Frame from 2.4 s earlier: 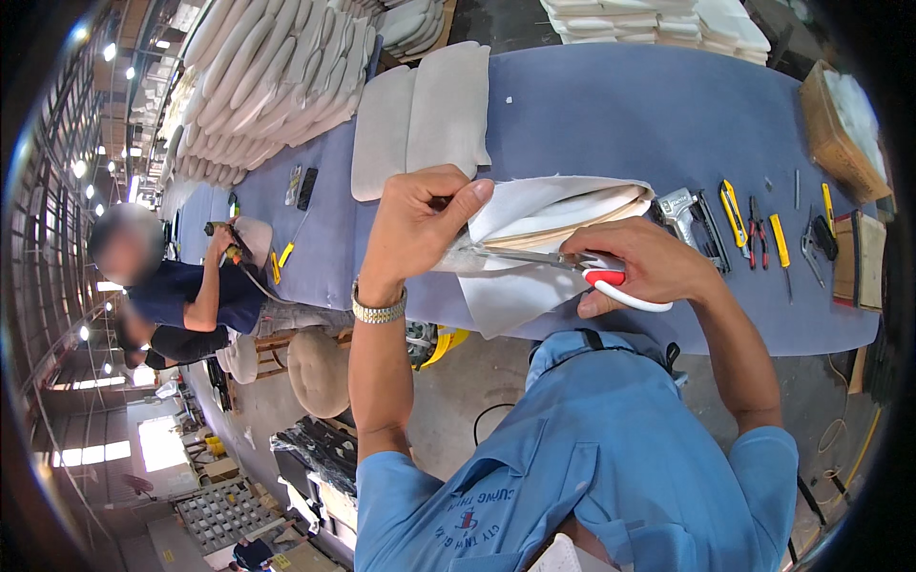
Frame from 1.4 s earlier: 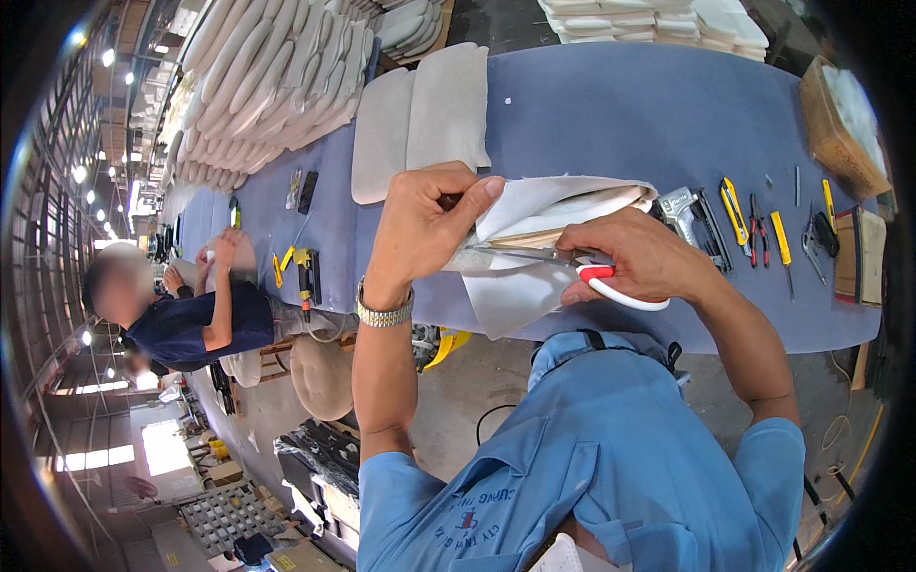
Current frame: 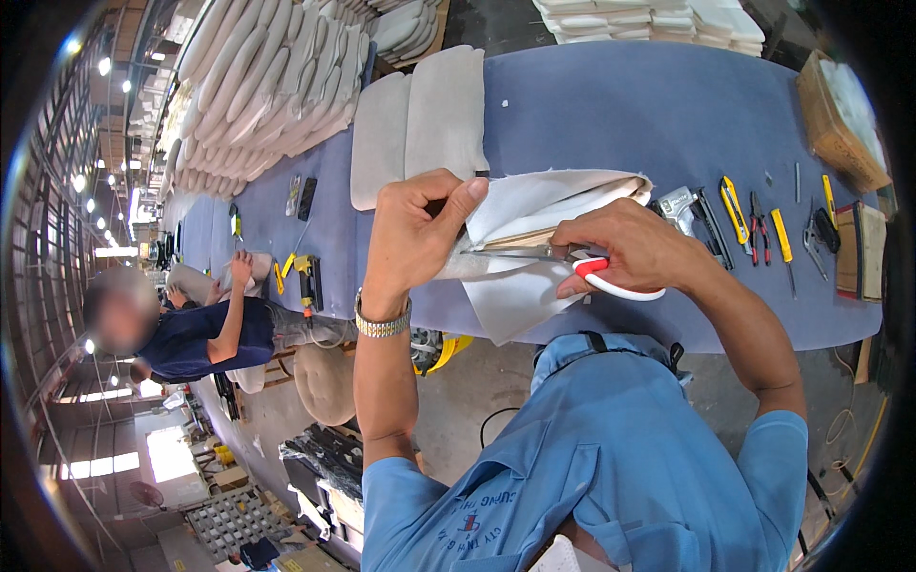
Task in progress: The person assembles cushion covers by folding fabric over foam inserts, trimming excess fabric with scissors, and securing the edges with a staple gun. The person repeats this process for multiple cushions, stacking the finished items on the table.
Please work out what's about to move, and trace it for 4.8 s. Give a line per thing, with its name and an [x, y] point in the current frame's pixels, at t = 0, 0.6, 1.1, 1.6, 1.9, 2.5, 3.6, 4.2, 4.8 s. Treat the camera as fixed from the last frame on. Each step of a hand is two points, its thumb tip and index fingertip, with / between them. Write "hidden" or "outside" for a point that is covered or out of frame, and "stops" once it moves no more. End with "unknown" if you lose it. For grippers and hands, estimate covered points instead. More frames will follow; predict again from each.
grey fabric-covered cushion panel with white lining: [527, 236] [528, 235] [528, 232] [529, 223] [527, 226] [518, 194] [525, 308] [597, 303] [500, 335]
red and white handled scissors: [577, 260] [575, 260] [576, 257] [580, 250] [613, 239] [555, 140] [568, 290] [744, 236] [747, 243]
left hand: [485, 184]/[463, 213] [481, 183]/[461, 216] [476, 172]/[466, 210] [465, 157]/[449, 212] [416, 135]/[445, 155] [325, 99]/[355, 75] [541, 253]/[541, 239] [608, 293]/[595, 239] outside/[624, 570]
right hand: [562, 302]/[559, 254] [562, 301]/[565, 255] [566, 301]/[566, 252] [569, 292]/[564, 243] [593, 275]/[586, 216] [535, 151]/[539, 136] [554, 268]/[548, 260] [740, 246]/[749, 232] [660, 268]/[662, 247]

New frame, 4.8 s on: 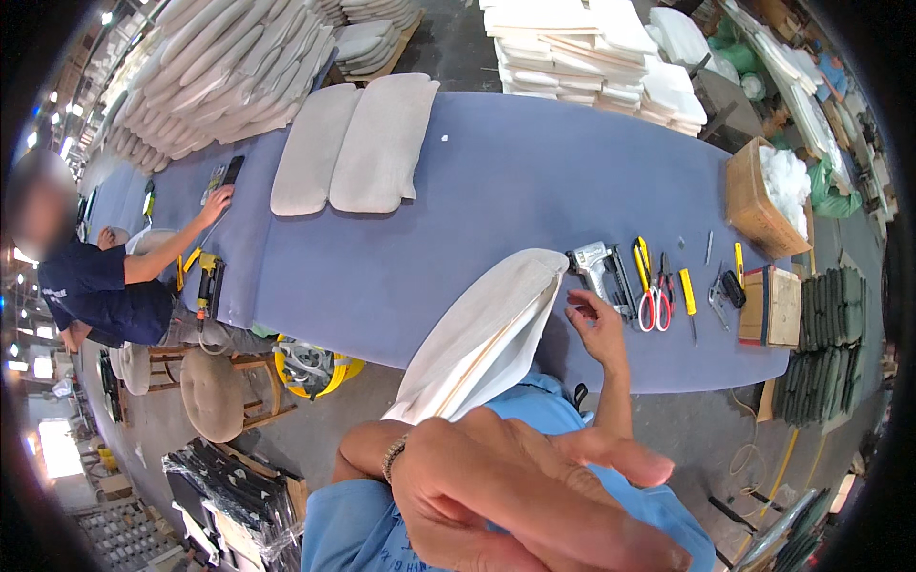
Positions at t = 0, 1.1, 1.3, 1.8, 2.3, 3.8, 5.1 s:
grey fabric-covered cushion panel with white lining: [479, 340] [499, 323] [486, 339] [487, 334] [500, 338] [489, 330] [499, 321]
left hand: outside/[628, 549] [532, 339]/[551, 319] [519, 296]/[534, 278] [523, 284]/[533, 259] [533, 311]/[539, 262] [523, 321]/[552, 274] [520, 319]/[544, 290]
right hand: [570, 311]/[573, 292] [536, 302]/[544, 292] [529, 297]/[540, 294] [539, 281]/[547, 276] [548, 286]/[556, 278] [550, 305]/[555, 301] [579, 282]/[590, 275]

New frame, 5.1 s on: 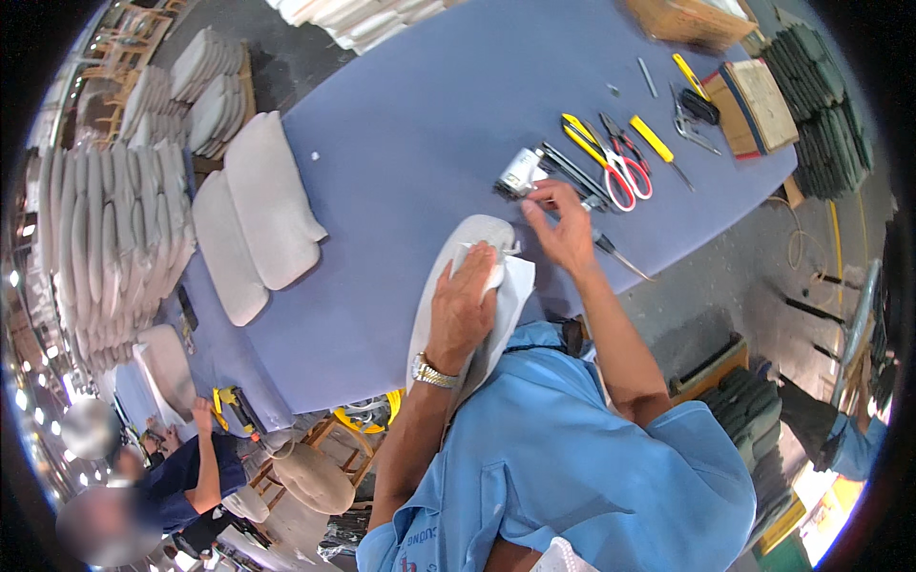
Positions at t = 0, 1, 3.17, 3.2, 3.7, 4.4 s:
silver pneumatic staple gun: [547, 180] [554, 269] [548, 270] [548, 270] [574, 271] [577, 265]
left hand: [486, 290]/[490, 249] [491, 286]/[492, 248] [482, 293]/[494, 238] [483, 294]/[494, 239] [498, 286]/[489, 229] [510, 289]/[502, 237]
right hand: [525, 210]/[534, 195] [544, 299]/[548, 260] [539, 298]/[542, 255] [540, 298]/[544, 255] [562, 295]/[566, 263] [530, 255]/[537, 251]

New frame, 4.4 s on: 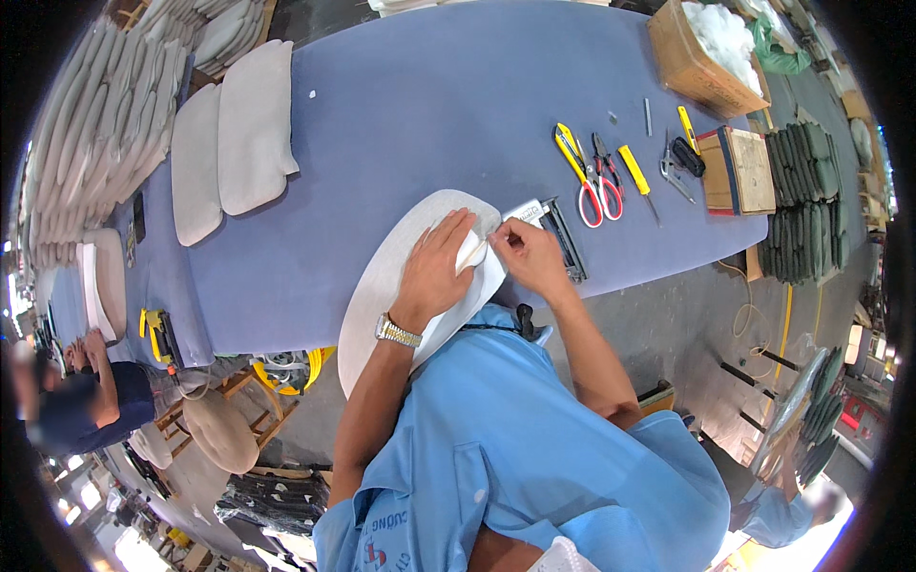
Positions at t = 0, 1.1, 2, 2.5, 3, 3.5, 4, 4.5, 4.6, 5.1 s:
grey fabric-covered cushion panel with white lining: [418, 286] [412, 292] [347, 263] [352, 221] [343, 257] [304, 278] [306, 222] [310, 238] [309, 248] [338, 187]
left hand: [465, 267]/[471, 214] [347, 304]/[327, 289] [168, 319]/[219, 283] [188, 131]/[264, 142] [171, 179]/[254, 174] [152, 239]/[228, 221] [149, 204]/[215, 186] [160, 187]/[227, 176] [166, 183]/[228, 174] [318, 184]/[333, 167]
right hand: [493, 238]/[500, 237] [499, 212]/[495, 198] [481, 249]/[473, 241] [504, 169]/[498, 151] [366, 218]/[343, 189] [357, 264]/[347, 250] [339, 265]/[348, 241] [323, 318]/[318, 308] [376, 283]/[366, 263] [389, 215]/[368, 174]

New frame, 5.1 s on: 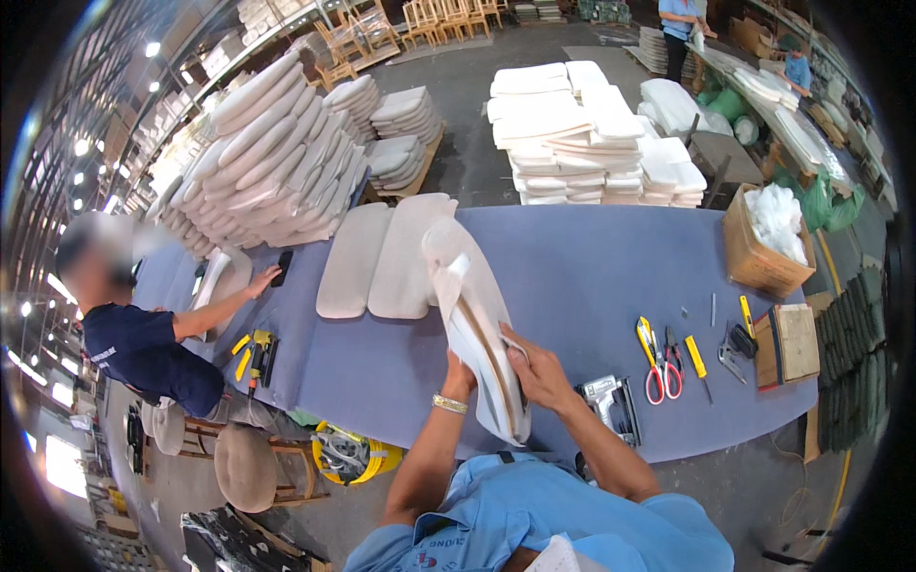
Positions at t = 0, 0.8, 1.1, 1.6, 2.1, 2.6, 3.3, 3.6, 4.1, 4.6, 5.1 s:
grey fabric-covered cushion panel with white lining: [477, 326] [501, 425] [517, 415] [510, 413] [509, 412] [504, 414] [501, 411] [507, 410] [517, 411] [513, 408] [500, 419]
red and white handled scissors: [660, 370] [660, 370] [660, 370] [660, 376] [584, 388] [569, 396] [567, 389] [556, 398] [551, 405] [559, 405] [661, 384]
left hand: [462, 319]/[473, 312] [525, 375]/[506, 345] [529, 344]/[526, 324] [512, 335]/[516, 334] [537, 334]/[517, 317] [531, 342]/[513, 320] [513, 337]/[512, 333] [515, 351]/[518, 340] [521, 368]/[526, 357] [505, 351]/[504, 348] [549, 324]/[528, 309]
right hand: [508, 354]/[501, 324] [508, 429]/[531, 439] [618, 390]/[631, 371] [659, 397]/[677, 373] [559, 401]/[564, 387] [542, 407]/[546, 399] [537, 402]/[538, 393] [544, 392]/[523, 408] [550, 394]/[522, 416] [554, 398]/[535, 412] [641, 399]/[655, 384]

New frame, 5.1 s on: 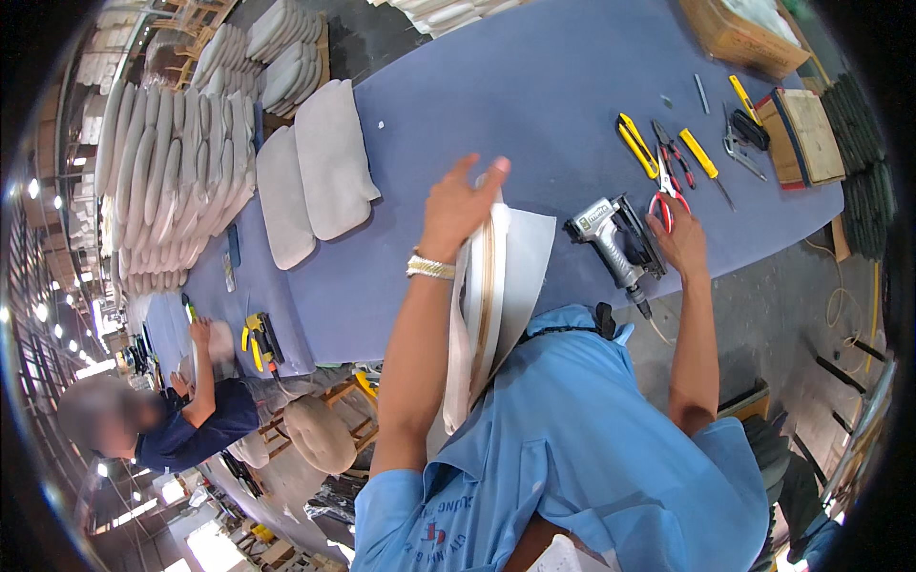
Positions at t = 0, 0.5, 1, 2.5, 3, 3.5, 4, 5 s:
grey fabric-covered cushion panel with white lining: [490, 300] [390, 288] [375, 293] [385, 282] [397, 270] [412, 264] [413, 266] [424, 265]
silver pneumatic staple gun: [615, 243] [615, 243] [615, 243] [615, 243] [615, 243] [615, 243] [607, 220] [479, 327]
left hand: [496, 169]/[468, 159] [314, 237]/[305, 216] [333, 332]/[315, 309] [433, 355]/[408, 350] [440, 352]/[411, 341] [447, 357]/[415, 341] [455, 354]/[416, 342] [471, 338]/[436, 336]
right hand: [649, 217]/[660, 194] [529, 283]/[524, 264] [510, 276]/[491, 261] [434, 338]/[430, 337] [448, 340]/[443, 339] [465, 323]/[455, 319] [618, 236]/[611, 195] [508, 342]/[493, 324]

